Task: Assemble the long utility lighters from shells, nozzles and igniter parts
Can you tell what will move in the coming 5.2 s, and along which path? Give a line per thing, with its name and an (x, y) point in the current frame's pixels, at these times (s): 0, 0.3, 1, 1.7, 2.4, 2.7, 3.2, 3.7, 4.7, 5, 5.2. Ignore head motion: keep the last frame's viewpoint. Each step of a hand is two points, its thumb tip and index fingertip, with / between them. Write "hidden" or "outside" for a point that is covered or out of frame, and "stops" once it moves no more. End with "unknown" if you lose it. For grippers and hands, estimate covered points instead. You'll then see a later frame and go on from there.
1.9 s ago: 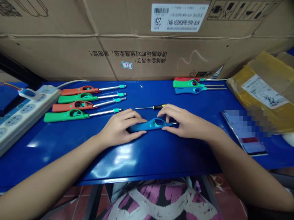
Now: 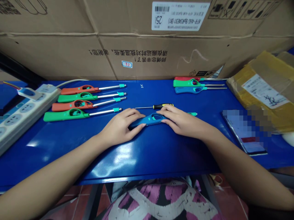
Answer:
blue lighter cover shell: (148, 120) (148, 118) (147, 115) (149, 113) stops
left hand: (144, 125)/(148, 117) (144, 124)/(147, 116) (144, 122)/(147, 112) (146, 128)/(155, 124) (146, 128)/(154, 124) (146, 128)/(154, 125) (145, 128)/(154, 124) (145, 127)/(153, 123) (145, 126)/(155, 125) stops
right hand: (163, 121)/(154, 116) (162, 122)/(154, 114) (161, 123)/(158, 119) (163, 121)/(164, 124) (165, 120)/(164, 123) (166, 120)/(164, 122) (164, 120)/(163, 120) (162, 122)/(162, 124) stops

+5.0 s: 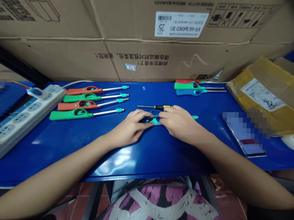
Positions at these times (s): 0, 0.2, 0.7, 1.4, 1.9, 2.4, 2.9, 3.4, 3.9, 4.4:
blue lighter cover shell: (152, 114) (152, 114) (148, 114) (148, 113) (149, 115) (148, 121) stops
left hand: (147, 127)/(157, 126) (146, 127)/(156, 126) (140, 115)/(141, 111) (140, 118)/(142, 112) (142, 122)/(143, 115) (141, 128)/(143, 120) (143, 127)/(145, 119) (144, 127)/(145, 120) stops
right hand: (163, 121)/(163, 126) (164, 122)/(162, 125) (169, 113)/(167, 113) (168, 113)/(169, 113) (169, 118)/(164, 114) (166, 123)/(167, 121) (167, 123)/(170, 122) (168, 123)/(170, 123) (168, 123)/(170, 123) (168, 123)/(172, 126)

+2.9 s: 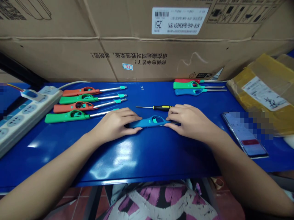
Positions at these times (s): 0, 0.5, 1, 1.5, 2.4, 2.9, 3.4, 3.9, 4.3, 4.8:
blue lighter cover shell: (147, 123) (147, 123) (147, 123) (148, 124) (147, 123) (147, 124) (147, 125) (147, 127) (147, 122) (142, 118)
left hand: (141, 128)/(143, 121) (142, 129)/(144, 122) (142, 130)/(144, 122) (142, 131)/(144, 123) (143, 128)/(147, 122) (146, 131)/(149, 122) (146, 132)/(150, 124) (145, 133)/(150, 123) (144, 127)/(149, 121) (140, 120)/(143, 114)
right hand: (166, 124)/(169, 123) (167, 125)/(169, 124) (167, 124)/(169, 124) (167, 125)/(172, 127) (161, 126)/(160, 123) (160, 127)/(160, 127) (161, 130)/(160, 130) (163, 130)/(160, 131) (164, 126)/(159, 119) (164, 130)/(166, 127)

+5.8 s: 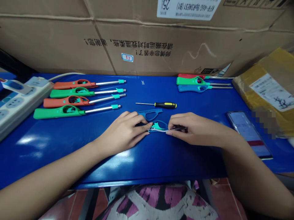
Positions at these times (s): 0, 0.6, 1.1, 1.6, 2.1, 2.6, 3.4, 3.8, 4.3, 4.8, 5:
metal nozzle with teal tip: hidden (198, 118) (200, 110) (197, 113) (201, 112) (201, 110) (201, 113) (184, 127) (184, 123) hidden hidden
right hand: (168, 132)/(172, 135) (162, 130)/(162, 132) (165, 124)/(161, 126) (163, 127)/(167, 132) (163, 126)/(166, 130) (167, 128)/(171, 133) (168, 127)/(168, 129) (174, 127)/(172, 127) (180, 126)/(179, 131) (179, 125)/(177, 130) (178, 124)/(177, 127)

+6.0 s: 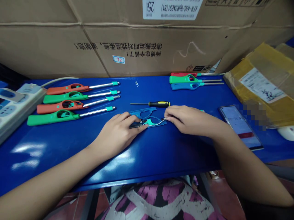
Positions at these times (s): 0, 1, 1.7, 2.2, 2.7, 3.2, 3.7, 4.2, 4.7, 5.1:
metal nozzle with teal tip: (201, 111) (175, 118) hidden hidden hidden hidden hidden hidden (167, 121) (172, 119)
right hand: (169, 118)/(169, 122) (169, 121)/(169, 121) (169, 121)/(160, 124) (166, 119)/(161, 123) (165, 121)/(167, 122) (162, 119)/(162, 115) (162, 118)/(162, 120) (164, 118)/(162, 123) (164, 116)/(162, 120) (167, 121)/(166, 123)

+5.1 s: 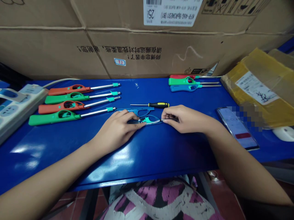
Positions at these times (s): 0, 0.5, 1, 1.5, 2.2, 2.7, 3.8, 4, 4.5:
blue lighter body with igniter parts: (145, 121) (145, 121) (145, 121) (145, 121) (146, 121) (151, 122) (156, 117) (157, 118) (159, 120)
metal nozzle with teal tip: (171, 120) (170, 119) (170, 118) hidden hidden hidden (187, 105) hidden hidden
right hand: (166, 121)/(165, 123) (165, 119)/(163, 123) (167, 121)/(166, 122) (165, 119)/(163, 121) (166, 119)/(164, 120) (165, 118)/(161, 120) (162, 117)/(160, 119) (162, 118)/(161, 120) (163, 119)/(161, 122)

